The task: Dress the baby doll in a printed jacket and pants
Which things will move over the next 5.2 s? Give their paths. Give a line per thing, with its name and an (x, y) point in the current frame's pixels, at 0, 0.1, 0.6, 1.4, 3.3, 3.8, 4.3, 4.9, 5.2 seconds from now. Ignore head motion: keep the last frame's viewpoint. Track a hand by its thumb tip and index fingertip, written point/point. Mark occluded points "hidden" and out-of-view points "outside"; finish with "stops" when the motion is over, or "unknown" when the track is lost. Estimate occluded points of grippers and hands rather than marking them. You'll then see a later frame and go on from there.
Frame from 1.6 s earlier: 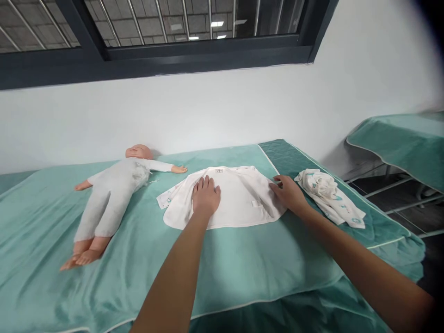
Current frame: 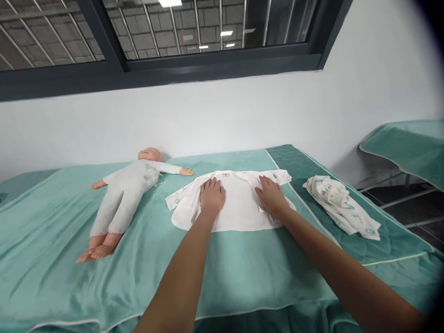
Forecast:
left hand: (222, 187)/(221, 182) (221, 187)/(221, 182) (220, 186)/(221, 182) (213, 196)/(207, 188) unknown
right hand: (258, 188)/(259, 177) (257, 187)/(256, 176) (247, 177)/(249, 172) (245, 178)/(251, 171) (251, 175)/(252, 173) stops

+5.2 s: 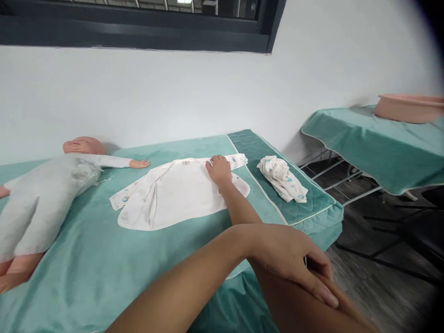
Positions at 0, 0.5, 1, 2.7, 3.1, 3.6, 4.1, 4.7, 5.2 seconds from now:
baby doll with white cloth body: (46, 184) (46, 184) (46, 184) (175, 169) (189, 176) (189, 179) (193, 179) (198, 180) (199, 181)
white printed baby jacket: (182, 191) (182, 191) (182, 191) (182, 191) (182, 191) (167, 203) stops
left hand: (345, 319)/(325, 297) (345, 317)/(338, 306) (317, 283)/(315, 302) (173, 178)/(179, 175) (168, 182)/(176, 191) (166, 194)/(169, 188) (141, 182)/(143, 184) (128, 186)/(129, 186) (142, 184)/(144, 183)

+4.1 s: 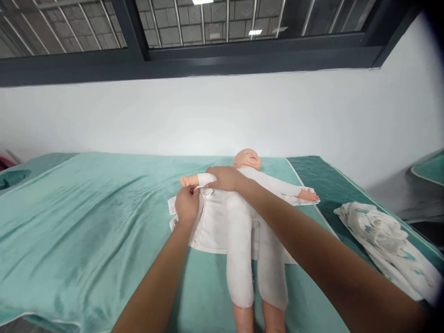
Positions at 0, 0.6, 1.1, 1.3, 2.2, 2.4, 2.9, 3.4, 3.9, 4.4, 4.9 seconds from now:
baby doll with white cloth body: (250, 202) (253, 203) (253, 204) (251, 203) (252, 209) (251, 207) (250, 202) (246, 198) (244, 201) (248, 202) (237, 186)
white printed baby jacket: (217, 218) (217, 221) (219, 224) (218, 224) (219, 220) (218, 220) (217, 218) (214, 218) (226, 204) (236, 208) (276, 234)
left hand: (197, 189)/(198, 190) (187, 190)/(188, 189) (199, 192)/(200, 191) (206, 193)/(208, 194) (203, 187)/(202, 192) (199, 186)/(199, 190) (207, 188)/(207, 191) (220, 163)/(219, 167) (246, 168)/(244, 169) (242, 171)/(242, 169) (284, 189)/(288, 186)
right hand: (206, 186)/(209, 179) (210, 190)/(216, 184) (213, 190)/(218, 185) (211, 190)/(216, 186) (222, 176)/(223, 171) (268, 174)/(263, 171) (278, 185)/(276, 186) (275, 183)/(272, 174) (267, 191)/(265, 175) (267, 192)/(267, 176) (264, 197)/(255, 187)

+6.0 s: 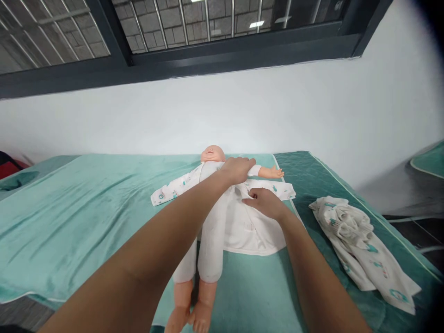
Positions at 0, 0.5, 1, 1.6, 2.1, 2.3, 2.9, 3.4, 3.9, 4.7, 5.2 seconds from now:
baby doll with white cloth body: (213, 209) (210, 209) (208, 182) (213, 203) (213, 206) (213, 206) (213, 206) (213, 206) (213, 206) (219, 201) (220, 194)
white printed baby jacket: (241, 220) (244, 211) (248, 200) (233, 194) (217, 192) (203, 197) (203, 197) (208, 199) (196, 204) (214, 194) (217, 187)
left hand: (243, 174)/(249, 171) (241, 177)/(244, 175) (242, 183)/(244, 177) (232, 168)/(237, 168) (201, 173)/(200, 172) (181, 206)/(184, 203) (184, 234)/(188, 228) (186, 229)/(189, 230) (175, 237)/(178, 228) unknown

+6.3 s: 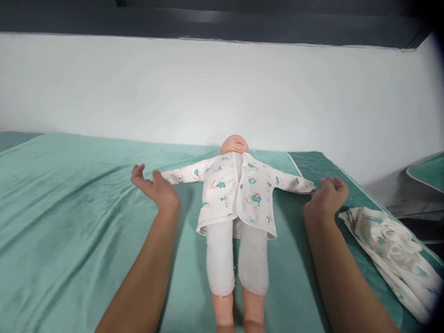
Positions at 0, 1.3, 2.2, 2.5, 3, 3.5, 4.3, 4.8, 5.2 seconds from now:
white printed baby jacket: (237, 191) (237, 191) (246, 188) (250, 187) (272, 196) stops
white printed baby pants: (391, 253) (391, 253) (391, 253) (391, 253) (391, 253) (391, 253) (391, 253) (385, 249) outside
left hand: (157, 173)/(147, 166) (232, 179)/(237, 169) (230, 199)/(241, 180) (202, 177)/(204, 167) (216, 180)/(221, 174) (221, 178)/(223, 172) (205, 222)/(207, 213) (183, 236)/(187, 221) (203, 226)/(203, 226)
right hand: (317, 178)/(329, 173) (238, 166)/(236, 161) (263, 227)/(261, 216) (273, 222)/(268, 214) (316, 213)/(323, 210) (267, 217)/(269, 230) (364, 285)/(361, 260) (374, 239)/(384, 248) outside

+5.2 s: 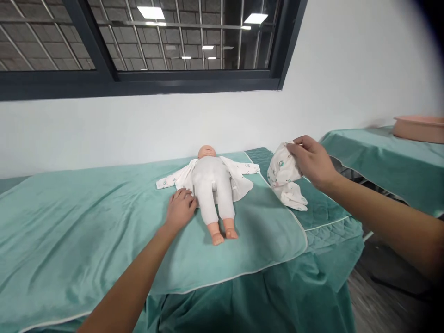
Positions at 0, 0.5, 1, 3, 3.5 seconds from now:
white printed baby pants: (285, 176) (234, 166) (208, 195) (215, 218) (215, 221)
left hand: (195, 198)/(196, 201) (236, 144)/(225, 117) (194, 156)/(187, 150) (205, 186)/(205, 185) (200, 196)/(197, 196)
right hand: (288, 147)/(290, 151) (231, 109)/(231, 116) (221, 204)/(214, 191) unknown

